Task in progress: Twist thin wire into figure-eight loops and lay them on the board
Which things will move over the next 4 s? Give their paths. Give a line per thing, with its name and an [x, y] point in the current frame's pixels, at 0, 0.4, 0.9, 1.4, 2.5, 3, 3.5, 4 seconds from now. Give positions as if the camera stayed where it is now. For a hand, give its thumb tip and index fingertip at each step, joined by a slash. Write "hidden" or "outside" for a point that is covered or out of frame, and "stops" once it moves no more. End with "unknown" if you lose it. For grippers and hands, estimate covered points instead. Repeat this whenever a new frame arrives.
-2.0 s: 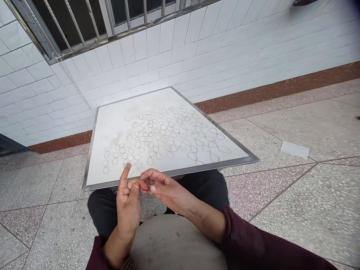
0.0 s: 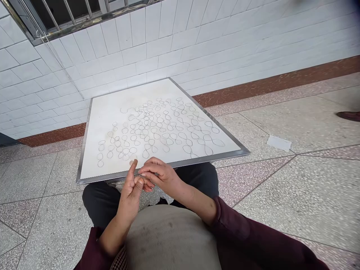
left hand: [141, 177]/[135, 161] [143, 178]/[137, 160] [138, 176]/[134, 161] [140, 177]/[133, 159] [137, 178]/[130, 160] stops
right hand: [143, 172]/[138, 174] [142, 173]/[140, 180] [141, 174]/[141, 184] [141, 172]/[140, 176] [145, 172]/[138, 173] [144, 169]/[139, 169] [143, 171]/[140, 173] [144, 175]/[136, 177]

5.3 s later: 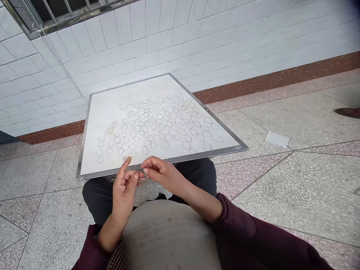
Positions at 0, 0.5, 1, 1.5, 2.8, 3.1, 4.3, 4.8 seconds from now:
left hand: [136, 173]/[129, 158] [134, 172]/[130, 159] [133, 173]/[127, 159] [137, 174]/[130, 160] [145, 178]/[139, 162] [140, 172]/[133, 158] [137, 171]/[131, 162] [137, 172]/[132, 163]
right hand: [143, 169]/[143, 170] [144, 175]/[139, 166] [143, 174]/[143, 174] [145, 171]/[141, 174] [142, 177]/[143, 178] [144, 168]/[143, 170] [148, 173]/[138, 177] [142, 176]/[139, 177]

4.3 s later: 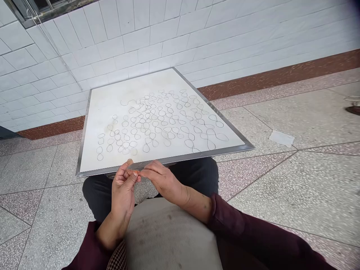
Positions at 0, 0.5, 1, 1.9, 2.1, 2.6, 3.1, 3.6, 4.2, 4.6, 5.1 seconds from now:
thin wire figure-eight loop: [139, 173] [140, 175] [140, 176] [141, 177] [143, 178] [148, 183] [150, 190] [151, 189] [156, 183] stops
left hand: [137, 170]/[132, 161] [137, 171]/[132, 162] [138, 171]/[133, 162] [136, 173]/[130, 163] [138, 174]/[131, 164] [149, 184]/[140, 165] [154, 190]/[145, 171] [153, 189]/[145, 172] [151, 181]/[143, 166] [150, 179]/[141, 166] [155, 184]/[148, 170]
right hand: [148, 172]/[138, 176] [143, 175]/[139, 177] [145, 175]/[140, 178] [146, 173]/[145, 171] [147, 175]/[147, 175] [151, 180]/[147, 183] [158, 186]/[151, 195] [154, 187]/[152, 188] [166, 174]/[157, 177] [160, 178]/[158, 181] [155, 180]/[155, 185]

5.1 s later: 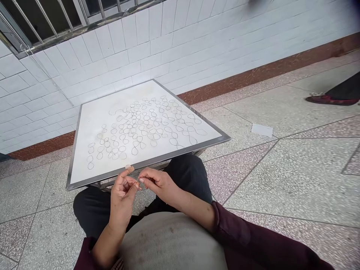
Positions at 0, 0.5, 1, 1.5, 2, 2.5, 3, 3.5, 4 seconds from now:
left hand: [139, 182]/[133, 170] [136, 180]/[131, 169] [138, 183]/[140, 163] [137, 175]/[142, 158] [139, 175]/[147, 164] [137, 172]/[144, 157] [139, 175]/[136, 167] [138, 174]/[134, 166] [135, 174]/[134, 167]
right hand: [140, 179]/[141, 184] [141, 176]/[143, 181] [141, 181]/[140, 184] [142, 178]/[141, 178] [139, 181]/[142, 184] [139, 178]/[142, 181] [140, 174]/[143, 175] [140, 173]/[142, 176] [141, 171]/[144, 173]

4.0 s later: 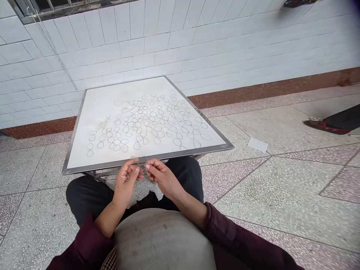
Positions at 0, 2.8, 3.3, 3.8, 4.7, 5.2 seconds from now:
thin wire figure-eight loop: [143, 169] [95, 124] stops
left hand: [138, 167]/[138, 160] [76, 124]/[76, 121] [72, 162]/[65, 159] [71, 159]/[65, 159] [71, 161]/[70, 159] [72, 161]/[71, 159]

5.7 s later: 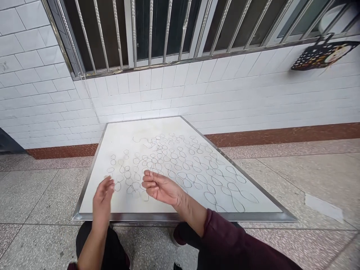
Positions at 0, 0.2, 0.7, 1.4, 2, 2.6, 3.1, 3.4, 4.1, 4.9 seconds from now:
thin curved wire piece: [143, 175] [141, 193] [146, 202] [151, 209] [158, 218] [162, 225] [168, 226] [169, 225] [175, 222] [170, 222]
left hand: [110, 185]/[109, 178] [133, 182]/[133, 174] [140, 199]/[137, 186] [149, 211]/[145, 194] [159, 233]/[144, 197] [160, 231]/[148, 202] [164, 228]/[177, 215] [161, 229]/[179, 216] [171, 236]/[180, 211] [165, 232]/[173, 210]
right hand: [149, 174]/[149, 175] [151, 196]/[149, 195] [153, 204]/[152, 206] [158, 207]/[153, 207] [162, 212]/[159, 221] [165, 236]/[159, 245] [172, 232]/[169, 243] [172, 226]/[169, 230] [171, 219]/[174, 227] [169, 220]/[174, 227]

